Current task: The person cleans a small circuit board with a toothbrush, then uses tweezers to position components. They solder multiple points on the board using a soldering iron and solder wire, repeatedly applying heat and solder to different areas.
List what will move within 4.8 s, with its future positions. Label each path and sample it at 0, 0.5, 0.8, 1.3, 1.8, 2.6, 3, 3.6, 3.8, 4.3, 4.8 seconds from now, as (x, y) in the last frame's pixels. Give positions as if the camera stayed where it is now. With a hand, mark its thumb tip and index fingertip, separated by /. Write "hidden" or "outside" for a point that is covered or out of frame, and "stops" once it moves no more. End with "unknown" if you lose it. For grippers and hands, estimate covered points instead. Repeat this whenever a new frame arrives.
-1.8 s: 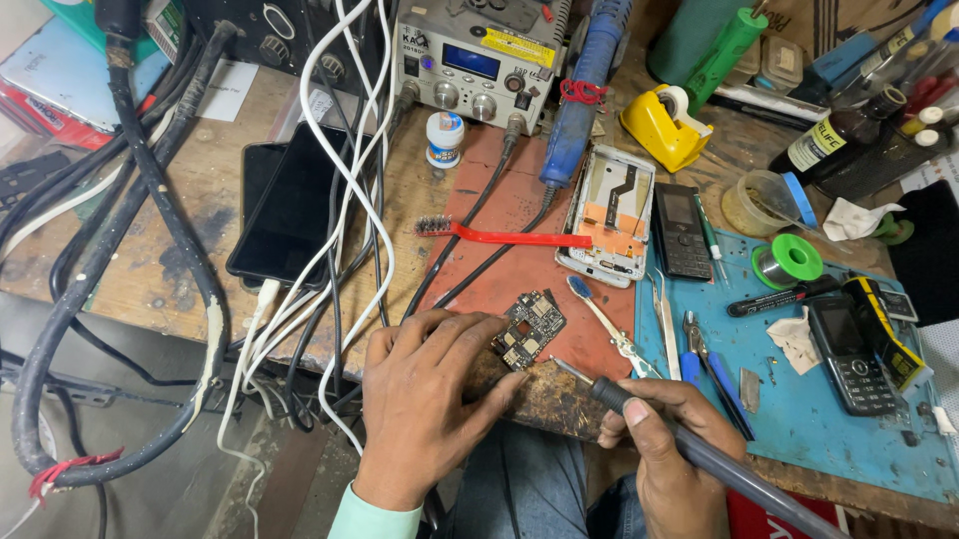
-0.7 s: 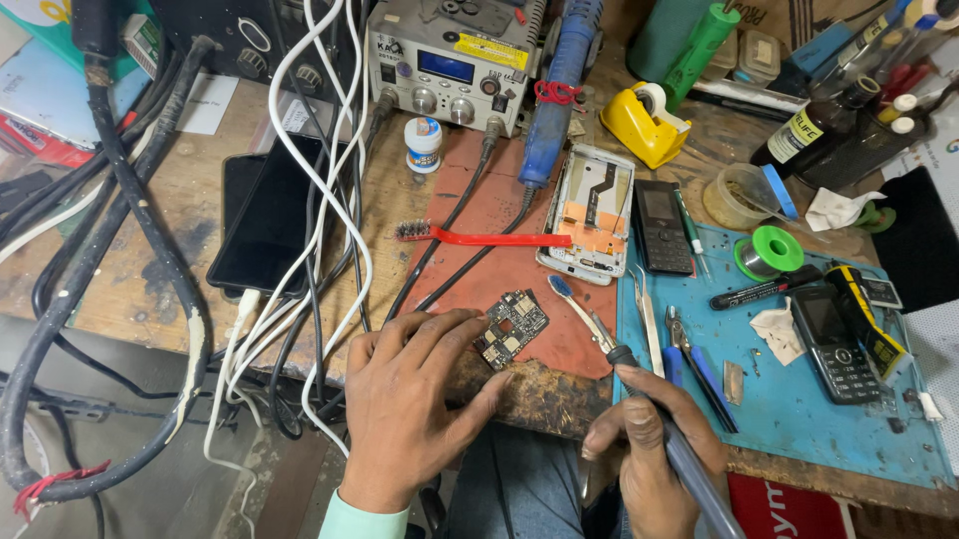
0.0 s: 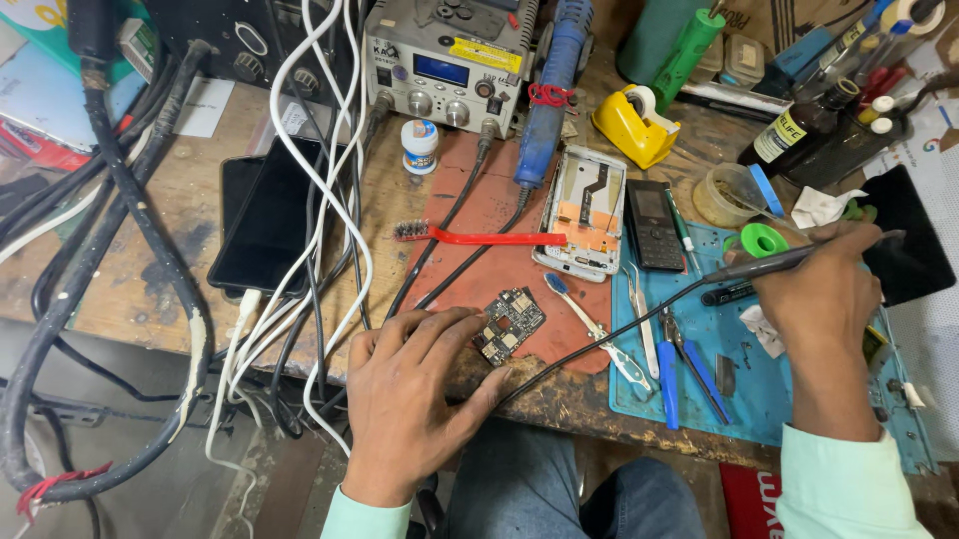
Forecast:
grey soldering iron: (794, 258) (768, 272) (796, 298) (735, 469) (667, 502) (699, 475) (649, 490) (683, 468) (595, 468) (574, 450) (637, 403)
green solder wire spool: (755, 247) (740, 254) (754, 266) (637, 393) (469, 458) (492, 457) (458, 480) (400, 426) (403, 429) (412, 415) (426, 384)
left hand: (505, 376)/(477, 316) (505, 383)/(478, 325) (499, 389)/(474, 328) (528, 452)/(497, 357) (446, 462)/(467, 382) (492, 511)/(501, 392) (514, 528)/(515, 488) (451, 425)/(443, 401) (460, 434)/(458, 403) (462, 416)/(454, 392) (456, 369)/(437, 358)
right hand: (734, 254)/(842, 234) (715, 261)/(814, 246) (737, 268)/(821, 264) (615, 451)/(723, 421) (547, 499)/(633, 492) (613, 480)/(699, 453) (562, 502)/(643, 469) (601, 442)/(683, 431) (518, 440)/(585, 443) (509, 415)/(562, 413) (624, 392)/(647, 339)

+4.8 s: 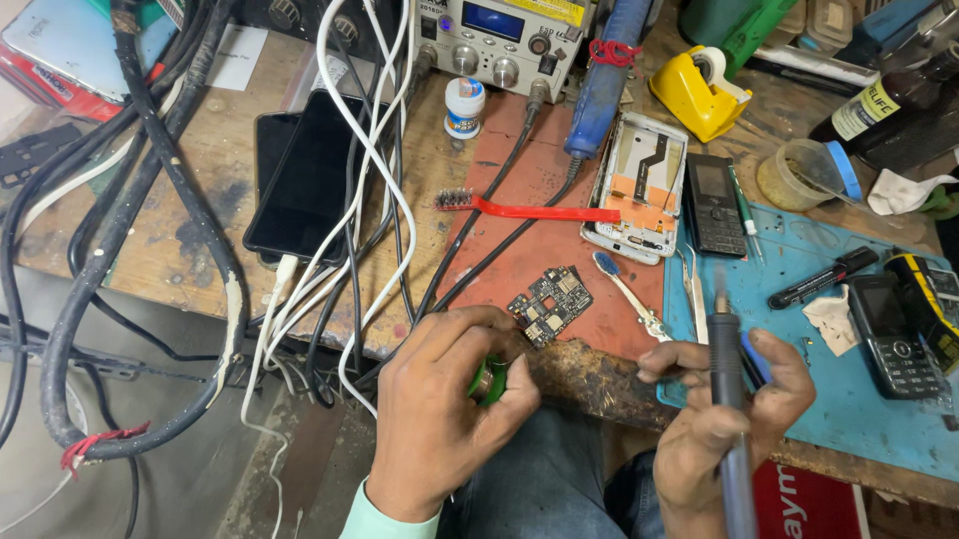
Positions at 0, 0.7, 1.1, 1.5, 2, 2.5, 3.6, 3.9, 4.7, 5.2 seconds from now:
grey soldering iron: (730, 419) (684, 444) (674, 445) (674, 447) (672, 443) (676, 444) (674, 436) (677, 438) (681, 428) (682, 426)
green solder wire spool: (485, 380) (509, 398) (515, 394) (517, 392) (519, 391) (528, 393) (533, 390) hidden hidden hidden
left hand: (521, 366)/(501, 354) (541, 392)/(531, 377) (548, 391)/(536, 374) (547, 385)/(536, 368) (550, 385)/(539, 368) (556, 382)/(549, 366) (560, 374)/(550, 364) (568, 369)/(555, 362) (566, 363)/(554, 350) (566, 364)/(558, 349)
right hand: (720, 407)/(741, 345) (616, 420)/(634, 378) (606, 413)/(628, 375) (604, 424)/(626, 375) (606, 421)/(627, 375) (612, 413)/(632, 373) (614, 406)/(632, 370) (619, 410)/(636, 370) (625, 396)/(636, 365) (627, 394)/(637, 365)

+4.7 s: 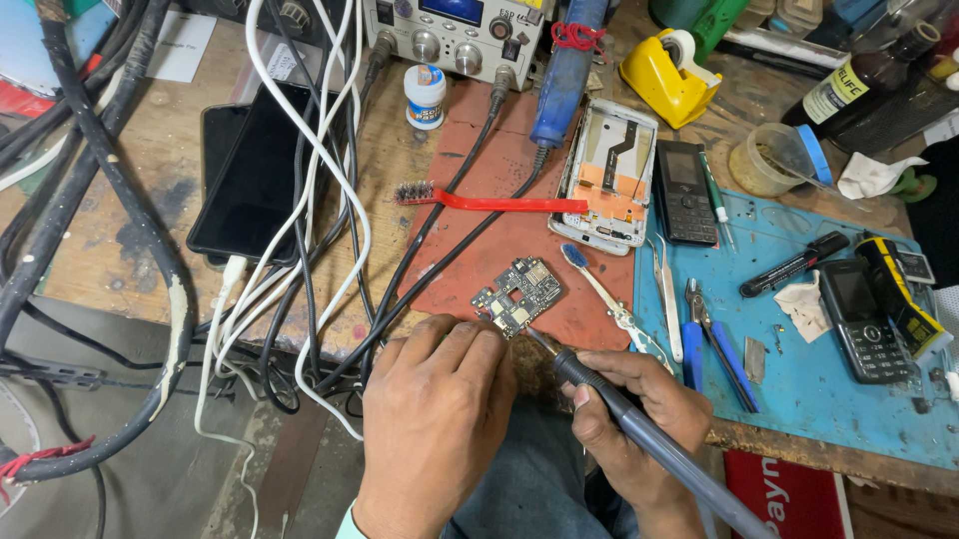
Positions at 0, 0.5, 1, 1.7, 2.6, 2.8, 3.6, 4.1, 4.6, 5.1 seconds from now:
grey soldering iron: (634, 424) (636, 422) (638, 423) (635, 423) (605, 444) (598, 439) (606, 434) stops
right hand: (574, 391)/(590, 358) (577, 390)/(591, 358) (578, 392)/(591, 359) (576, 391)/(590, 359) (559, 398)/(576, 368) (553, 397)/(567, 368) (559, 391)/(576, 364) (558, 395)/(578, 365) (566, 392)/(582, 362) (558, 394)/(579, 362)

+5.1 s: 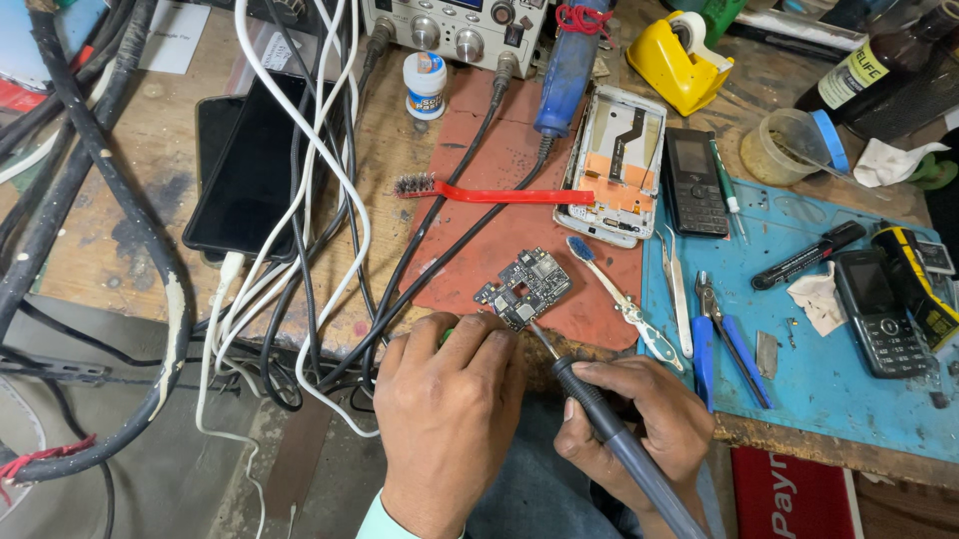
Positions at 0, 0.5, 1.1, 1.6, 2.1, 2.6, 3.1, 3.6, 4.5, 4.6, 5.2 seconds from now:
grey soldering iron: (620, 440) (652, 421) (658, 407) (661, 410) (662, 409) (662, 408) (663, 406) (662, 406) (675, 397) stops
green solder wire spool: (445, 337) (451, 335) (449, 339) (453, 337) (457, 335) (460, 333) (463, 332) (463, 332) (468, 331) (466, 331) (460, 335)
left hand: (514, 352)/(504, 337) (519, 351)/(509, 340) (520, 353)/(509, 339) (522, 349)/(515, 336) (526, 346)/(516, 331) (530, 345)/(523, 328) (531, 344)/(524, 324) (531, 344)/(524, 324) (530, 341)/(528, 317) (525, 345)/(523, 321) (514, 358)/(510, 339)
right hand: (564, 399)/(587, 365) (588, 383)/(603, 353) (597, 374)/(605, 349) (598, 372)/(607, 348) (599, 377)/(609, 346) (602, 378)/(611, 346) (603, 377)/(613, 345) (603, 377)/(612, 346) (612, 362)/(612, 340) stops

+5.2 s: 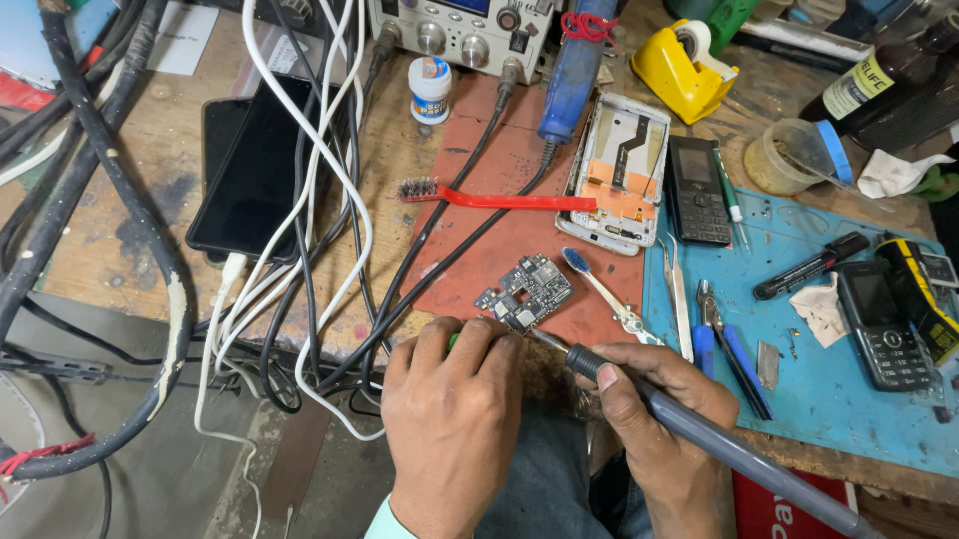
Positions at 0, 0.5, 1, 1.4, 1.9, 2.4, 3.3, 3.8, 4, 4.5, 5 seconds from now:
grey soldering iron: (668, 409) (651, 430) (696, 410) (685, 437) (636, 389) (649, 426) stops
green solder wire spool: (453, 341) (449, 342) (444, 375) (438, 412) (456, 424) hidden hidden hidden hidden hidden hidden
left hand: (506, 365)/(503, 347) (497, 369)/(493, 352) (420, 432)/(418, 413) (487, 424)/(479, 396) (499, 418)/(486, 392) (527, 368)/(517, 348) (538, 351)/(534, 332) (541, 350)/(532, 331) stops
right hand: (605, 373)/(603, 350) (586, 402)/(604, 361) (664, 375)/(655, 339) (629, 400)/(660, 334) (582, 363)/(608, 288) (585, 381)/(612, 353) (592, 377)/(617, 344) stops

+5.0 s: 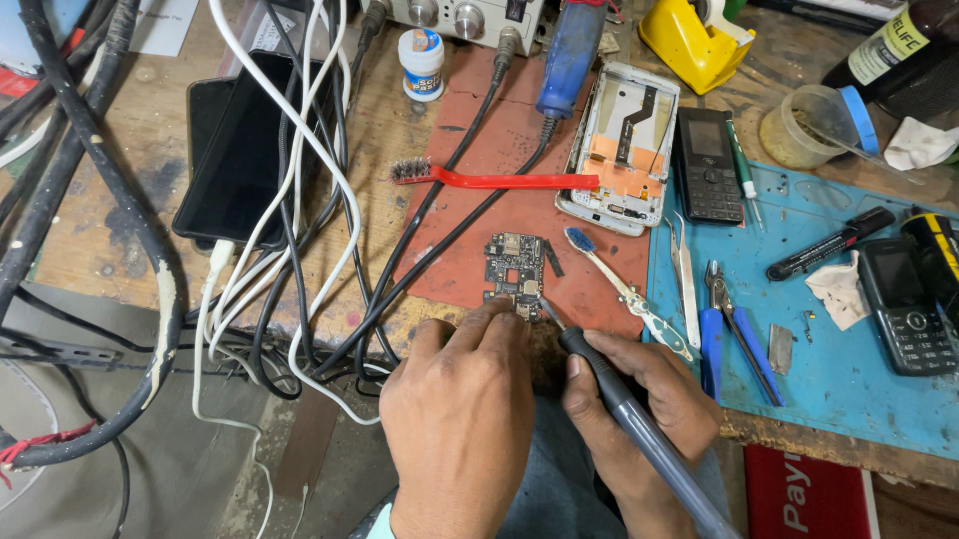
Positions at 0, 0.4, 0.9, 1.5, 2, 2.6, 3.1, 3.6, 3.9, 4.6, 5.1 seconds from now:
grey soldering iron: (631, 413) (629, 411) (621, 413) (681, 435) outside outside (679, 500) (661, 407) (646, 386) (658, 388) (659, 378)
green solder wire spool: hidden hidden hidden hidden hidden hidden (463, 466) (432, 383) (478, 389) (486, 385) (480, 392)
left hand: (517, 338)/(507, 327) (513, 341)/(504, 322) (517, 338)/(507, 323) (508, 345)/(500, 329) (504, 350)/(495, 337) (512, 359)/(504, 345) (522, 490)/(531, 465) (476, 377)/(471, 353) (502, 374)/(491, 352) (510, 364)/(507, 336) (508, 371)/(503, 345)
right hand: (571, 365)/(598, 333) (570, 363)/(596, 333) (568, 363)/(592, 332) (635, 379)/(673, 357) (851, 528)/(898, 532) (886, 530)/(942, 525) (587, 480)/(612, 458) (633, 404)/(658, 341) (588, 370)/(611, 324) (591, 376)/(610, 331) (616, 353)/(626, 316)

